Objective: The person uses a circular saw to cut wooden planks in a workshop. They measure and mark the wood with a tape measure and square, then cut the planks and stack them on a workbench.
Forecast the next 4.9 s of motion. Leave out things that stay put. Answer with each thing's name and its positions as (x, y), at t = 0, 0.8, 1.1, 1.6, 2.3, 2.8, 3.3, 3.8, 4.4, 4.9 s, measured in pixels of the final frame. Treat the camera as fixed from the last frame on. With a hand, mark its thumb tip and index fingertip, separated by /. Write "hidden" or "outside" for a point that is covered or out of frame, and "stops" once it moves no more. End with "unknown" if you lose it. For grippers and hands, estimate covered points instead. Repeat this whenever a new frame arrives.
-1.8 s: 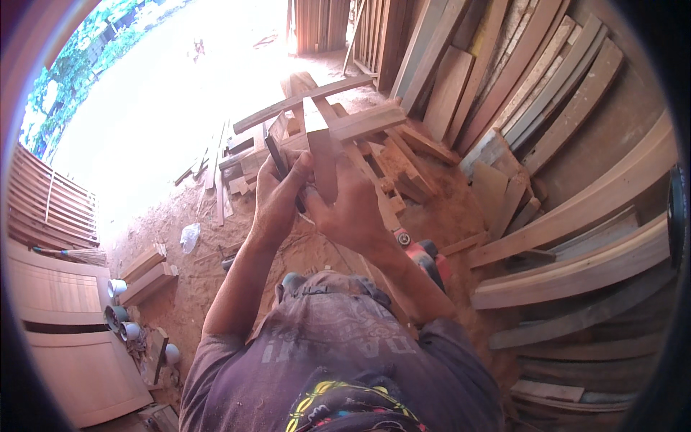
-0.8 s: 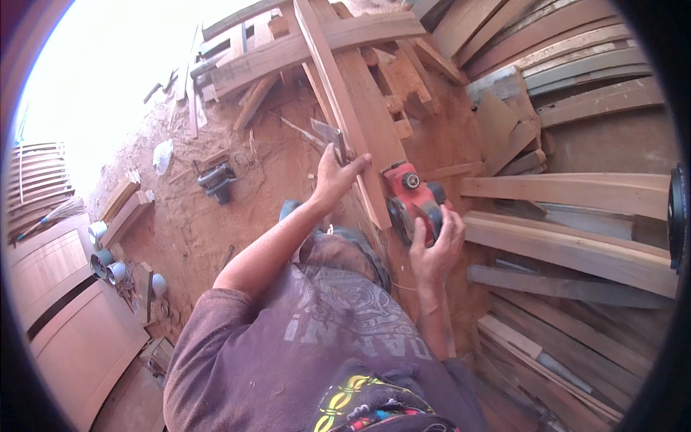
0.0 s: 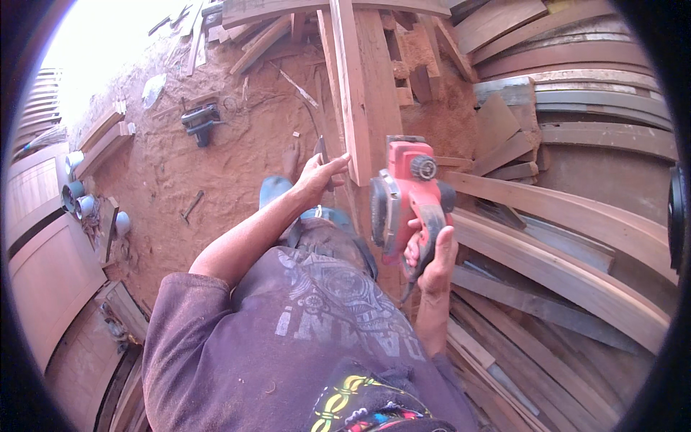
wooden plank with a dark knot: (348, 70) (356, 62) (355, 55) (350, 14) (357, 69) (356, 62) (356, 48) (349, 11) (355, 67) (350, 54)
red electric planer: (411, 200) (361, 134) (355, 107) (350, 47) (371, 160) (364, 127) (358, 93) (337, 31) (417, 168) (407, 234)
metal try square with red handle: (322, 149) (324, 150) (328, 150) (329, 149) (328, 149) (328, 149) (327, 147) (332, 147) (334, 140) (341, 138)
left hand: (346, 155)/(343, 158) (351, 168)/(348, 169) (352, 171)/(350, 168) (356, 173)/(349, 172) (350, 166)/(344, 168) (352, 169)/(348, 168) (352, 174)/(351, 169) (360, 174)/(348, 171) (354, 194)/(336, 161) (366, 177)/(343, 155)
right hand: (449, 225)/(412, 223) (398, 154)/(383, 181) (398, 126)/(381, 156) (398, 48)/(376, 74) (399, 190)/(385, 211) (398, 154)/(383, 182) (396, 111)/(381, 143) (384, 22)/(367, 52) (463, 193)/(431, 195) (415, 239)/(400, 245)

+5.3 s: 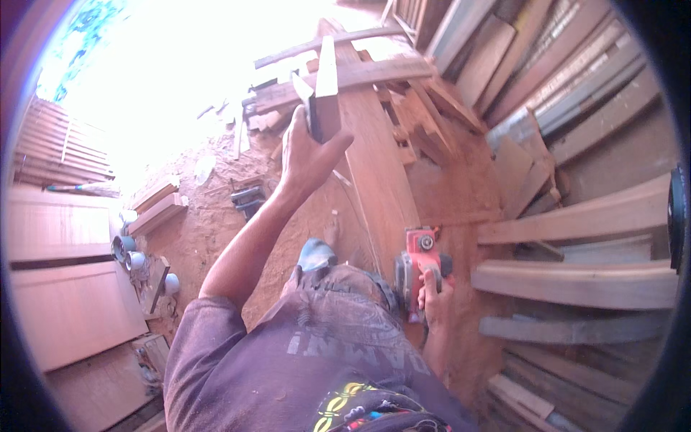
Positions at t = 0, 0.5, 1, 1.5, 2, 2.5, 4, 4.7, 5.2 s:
wooden plank with a dark knot: (327, 86) (332, 68) (338, 66) (338, 65) (332, 66) (342, 112) (353, 142) (359, 128) (351, 101)
wooden plank with dark streaks: (348, 76) (348, 76) (348, 76) (348, 76) (348, 76) (348, 76) (348, 76) (348, 76) (342, 58)
metal try square with red handle: (309, 103) (318, 82) (333, 83) (328, 81) (317, 83) (345, 171) (247, 145) (249, 136) (247, 119)
left hand: (349, 138)/(328, 121) (351, 101)/(334, 91) (364, 102)/(345, 93) (362, 100)/(341, 90) (354, 101)/(336, 92) (372, 206)/(353, 187) (262, 151)/(259, 155) (263, 142)/(256, 145) (260, 119)/(256, 123)
right hand: (428, 271)/(420, 281) (427, 268)/(420, 277) (428, 269)/(420, 278) (427, 269)/(420, 278) (426, 270)/(419, 280) (431, 226)/(439, 234) (382, 139)/(383, 130) (370, 130)/(368, 148) (360, 96)/(359, 113)

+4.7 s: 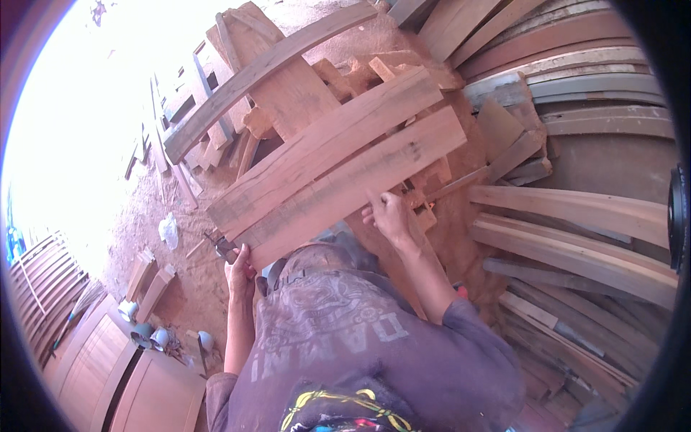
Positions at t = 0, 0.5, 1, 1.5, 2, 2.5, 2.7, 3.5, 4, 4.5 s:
wooden plank with a dark knot: (351, 186) (325, 145) (318, 127) (318, 128) (317, 126) (304, 136) (303, 138) (315, 132) (299, 137) (300, 128)
wooden plank with dark streaks: (324, 144) (303, 113) (293, 97) (297, 102) (296, 102) (281, 107) (279, 111) (290, 103) (275, 108) (278, 101)
metal try square with red handle: (225, 247) (206, 226) (200, 220) (191, 215) (187, 218) (195, 216) (194, 218) (192, 216) (193, 198) (193, 196)
left hand: (244, 245)/(239, 252) (220, 216)/(219, 224) (214, 215)/(215, 216) (200, 213)/(204, 218) (198, 209)/(201, 212) (208, 209)/(212, 212) (206, 206)/(210, 209) (204, 210)/(206, 214) (205, 190)/(210, 187) (201, 193)/(204, 191)
right hand: (367, 189)/(369, 207) (341, 147)/(344, 166) (327, 139)/(329, 156) (328, 144)/(329, 163) (331, 148)/(332, 164) (334, 146)/(332, 160) (330, 151)/(328, 163) (329, 156)/(326, 166) (328, 140)/(327, 151) (324, 136)/(323, 145)

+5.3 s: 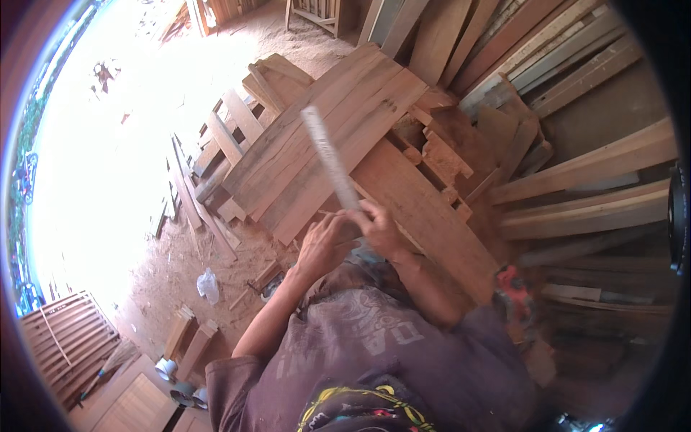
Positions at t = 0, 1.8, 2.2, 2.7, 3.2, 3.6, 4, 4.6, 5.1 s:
wooden plank with a dark knot: (351, 146) (364, 141) (364, 163) (359, 146) (349, 160) (350, 161) (347, 161) (350, 147) (339, 146)
metal try square with red handle: (337, 173) (404, 67) (417, 102) (368, 134) (379, 123) (379, 123) (371, 123) (358, 121) (414, 187)
left hand: (353, 243)/(346, 216) (243, 229)/(239, 232) (261, 242)/(267, 240) (257, 227)/(253, 224) (260, 206)/(240, 207) (261, 205)/(244, 204) (280, 219)/(259, 215) (277, 217)/(262, 211) (275, 256)/(261, 253)
right hand: (352, 212)/(348, 214) (409, 62)/(412, 66) (425, 124)/(430, 143) (381, 154)/(391, 166) (389, 146)/(399, 156) (388, 146)/(400, 155) (382, 145)/(395, 156) (371, 143)/(382, 146) (417, 208)/(430, 199)

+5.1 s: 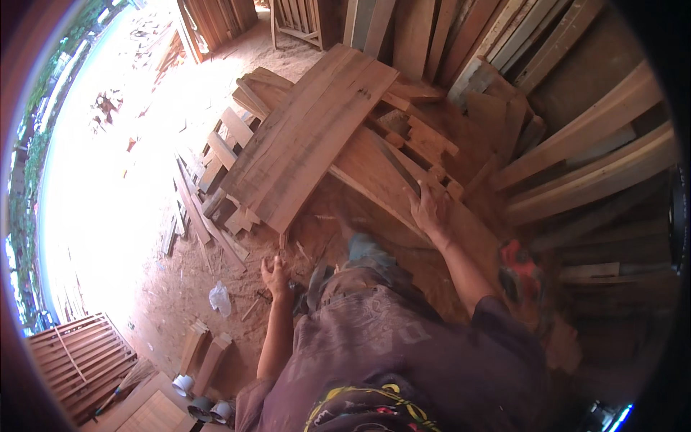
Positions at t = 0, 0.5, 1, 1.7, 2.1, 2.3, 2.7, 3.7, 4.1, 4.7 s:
metal try square with red handle: (399, 168) (412, 197) (424, 205) stops
left hand: (276, 255)/(264, 256) (315, 248)/(301, 240) (372, 252)/(361, 242) (375, 278)/(372, 273) (397, 269)/(394, 263) (413, 266)/(413, 260) (459, 227)/(456, 220) (479, 243)/(473, 235) (470, 269)/(468, 257) (482, 244)/(477, 237)
right hand: (406, 188)/(419, 179) (426, 216)/(440, 205) (550, 327)/(548, 326) (514, 355)/(509, 352) (444, 361)/(441, 359) (470, 348)/(467, 346) (529, 278)/(525, 278) (467, 220)/(467, 223) (450, 217)/(452, 210) (464, 216)/(463, 220)

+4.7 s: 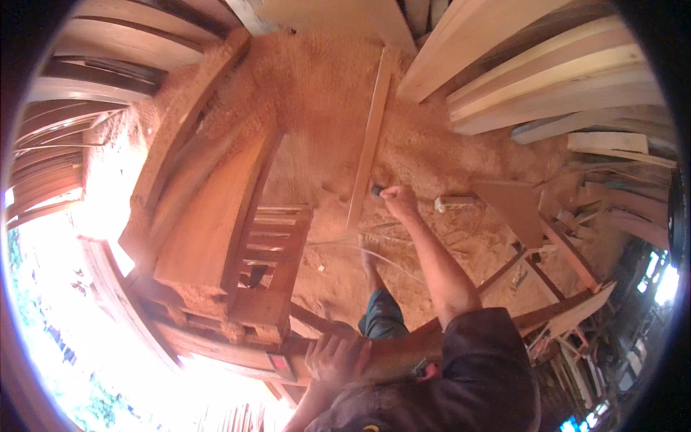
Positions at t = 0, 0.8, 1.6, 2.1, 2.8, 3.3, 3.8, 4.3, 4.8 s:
orange and black tape measure: (378, 191) (313, 382) (294, 398) (294, 388) (231, 384) (219, 362) (221, 366) (212, 350) (182, 303)
left hand: (367, 343)/(356, 337) (313, 375)/(347, 355) (280, 409)/(279, 382) (266, 383)/(263, 375) (146, 350)/(149, 341) (144, 324)/(146, 317) (144, 326)/(145, 319) (142, 332)/(133, 327) (187, 324)/(149, 312)
right hand: (380, 194)/(382, 196) (359, 427)/(352, 420) (288, 407)/(283, 388) (288, 394)/(279, 377) (231, 378)/(228, 361) (211, 367)/(214, 349) (214, 368)/(213, 350) (201, 353)/(206, 337) (172, 314)/(175, 293)

